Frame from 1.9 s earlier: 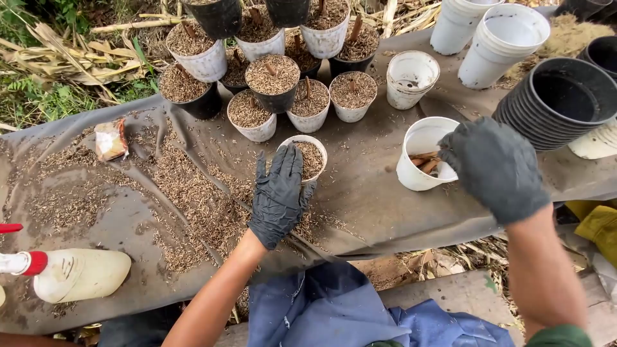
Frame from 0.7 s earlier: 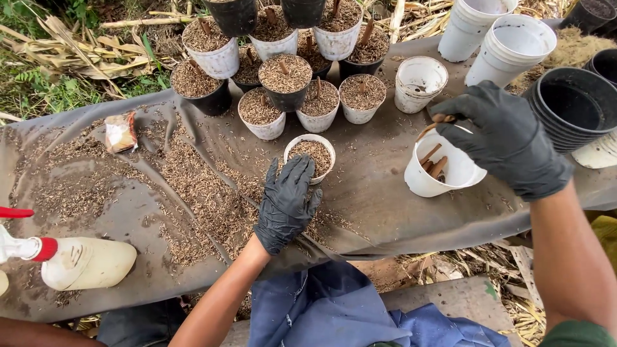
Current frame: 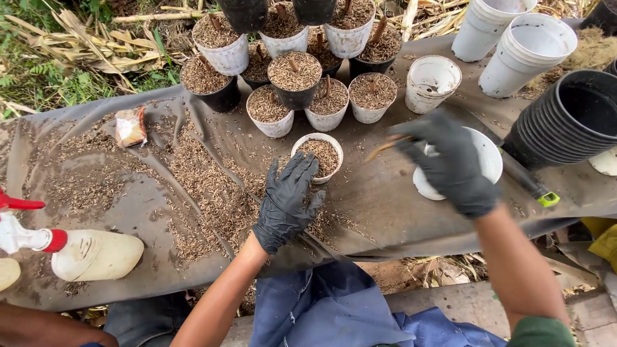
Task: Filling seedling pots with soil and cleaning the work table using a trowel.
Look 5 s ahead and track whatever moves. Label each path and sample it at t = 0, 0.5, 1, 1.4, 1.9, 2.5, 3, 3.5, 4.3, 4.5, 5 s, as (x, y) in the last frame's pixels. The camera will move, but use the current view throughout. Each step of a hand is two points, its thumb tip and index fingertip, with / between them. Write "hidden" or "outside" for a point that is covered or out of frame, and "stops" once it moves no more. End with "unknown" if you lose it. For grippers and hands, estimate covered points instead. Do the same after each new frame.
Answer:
brown stick-like plant cutting: (385, 147) (314, 152) (314, 152) (313, 154) (319, 152) stops
left hand: (319, 190)/(318, 160) (312, 183)/(304, 155) (319, 197)/(310, 163) (321, 200)/(311, 163) (323, 196)/(309, 152) (328, 195)/(316, 158) (313, 191)/(318, 145) (326, 182)/(315, 153) (318, 177)/(314, 169) (316, 178)/(311, 175) (315, 180)/(307, 159)
right hand: (394, 141)/(393, 130) (314, 141)/(314, 131) (313, 151)/(319, 142) (310, 153)/(320, 146) (312, 157)/(326, 145) (318, 183)/(323, 156) (320, 181)/(315, 150) (322, 190)/(319, 162) (323, 184)/(322, 170) (319, 175)/(326, 171) (323, 183)/(326, 161)

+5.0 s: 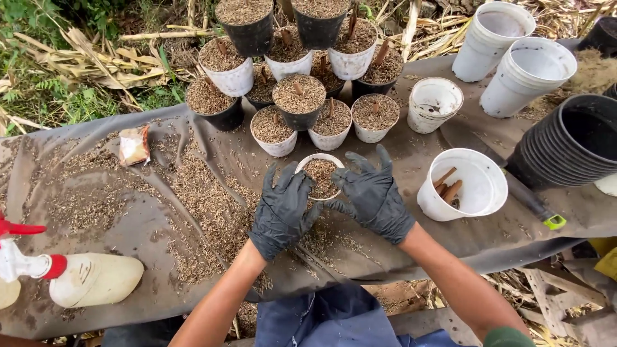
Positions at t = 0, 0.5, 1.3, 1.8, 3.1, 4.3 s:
left hand: (320, 201)/(312, 179) (324, 194)/(318, 166) (332, 181)/(314, 145) (326, 208)/(321, 169) (325, 206)/(318, 177) (330, 201)/(317, 160)
right hand: (327, 203)/(331, 180) (331, 201)/(329, 165) (333, 207)/(325, 169) (338, 200)/(332, 170) (329, 201)/(338, 188) (339, 205)/(334, 171)

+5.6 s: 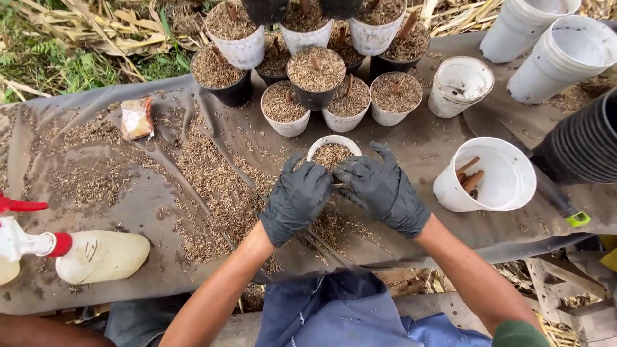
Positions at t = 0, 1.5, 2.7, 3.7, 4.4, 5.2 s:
left hand: (333, 190)/(326, 182) (340, 191)/(332, 161) (338, 187)/(332, 185) (281, 249)/(232, 201) (202, 137)/(208, 137) (225, 200)/(218, 174)
right hand: (340, 192)/(345, 177) (344, 194)/(348, 177) (345, 193)/(349, 174) (334, 258)/(329, 213) (322, 249)/(324, 211) (322, 250)/(324, 213)

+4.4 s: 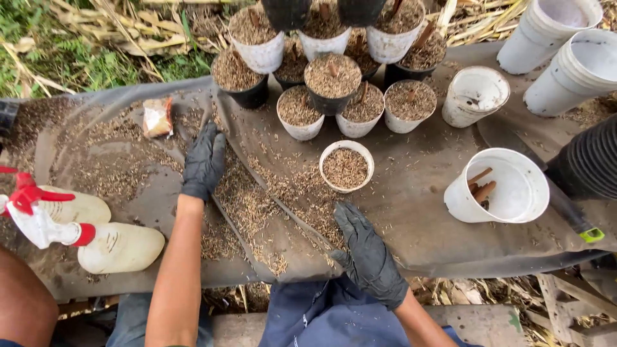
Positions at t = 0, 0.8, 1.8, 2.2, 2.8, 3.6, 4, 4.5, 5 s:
left hand: (221, 134)/(225, 134) (240, 195)/(234, 170) (269, 197)/(260, 199) (265, 178)/(260, 185) (355, 128)/(346, 136) (353, 163)/(349, 128) (344, 184)/(340, 146) (277, 209)/(258, 179) (304, 204)/(284, 175)
right hand: (331, 248)/(335, 212) (331, 250)/(334, 214) (329, 250)/(330, 217) (330, 248)/(332, 217) (333, 246)/(335, 211) (372, 204)/(377, 168) (357, 206)/(368, 159) (338, 243)/(343, 236) (323, 224)/(319, 206)

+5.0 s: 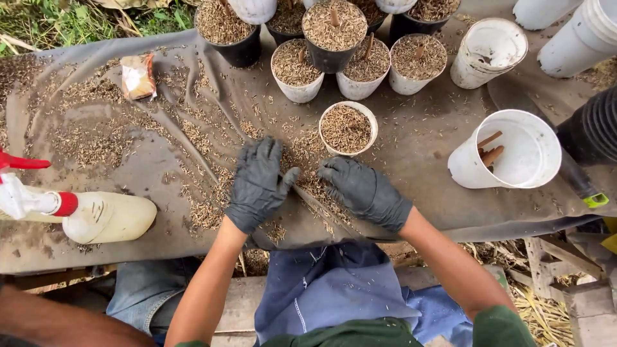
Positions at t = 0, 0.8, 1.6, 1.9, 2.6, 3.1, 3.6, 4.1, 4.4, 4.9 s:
left hand: (303, 171)/(281, 141) (256, 174)/(231, 149) (291, 193)/(262, 158) (300, 199)/(270, 161) (289, 184)/(266, 167) (283, 188)/(276, 188) (280, 184)/(257, 160) (339, 160)/(314, 106) (359, 150)/(327, 98) (371, 149)/(324, 93)
right hand: (323, 192)/(319, 173) (281, 191)/(271, 163) (316, 203)/(298, 177) (320, 209)/(293, 177) (296, 190)/(288, 183) (286, 175)/(284, 171) (272, 153)/(279, 145) (312, 105)/(322, 106) (326, 96)/(331, 94) (346, 98)/(347, 85)

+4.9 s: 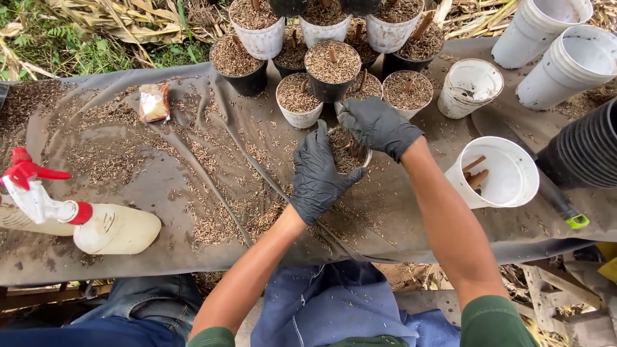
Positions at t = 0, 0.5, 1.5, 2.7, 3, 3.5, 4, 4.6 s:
left hand: (366, 171)/(323, 120) (364, 153)/(342, 113) (246, 215)/(222, 184) (231, 241)/(207, 212) (241, 247)/(206, 223) (238, 239)/(214, 208) (231, 224)/(229, 211) (237, 225)/(228, 218)
right hand: (343, 124)/(344, 113) (357, 140)/(353, 125) (309, 193)/(306, 172) (263, 233)/(240, 207) (275, 212)/(267, 216) (264, 229)/(230, 214) (242, 222)/(236, 212) (235, 215)/(234, 207)

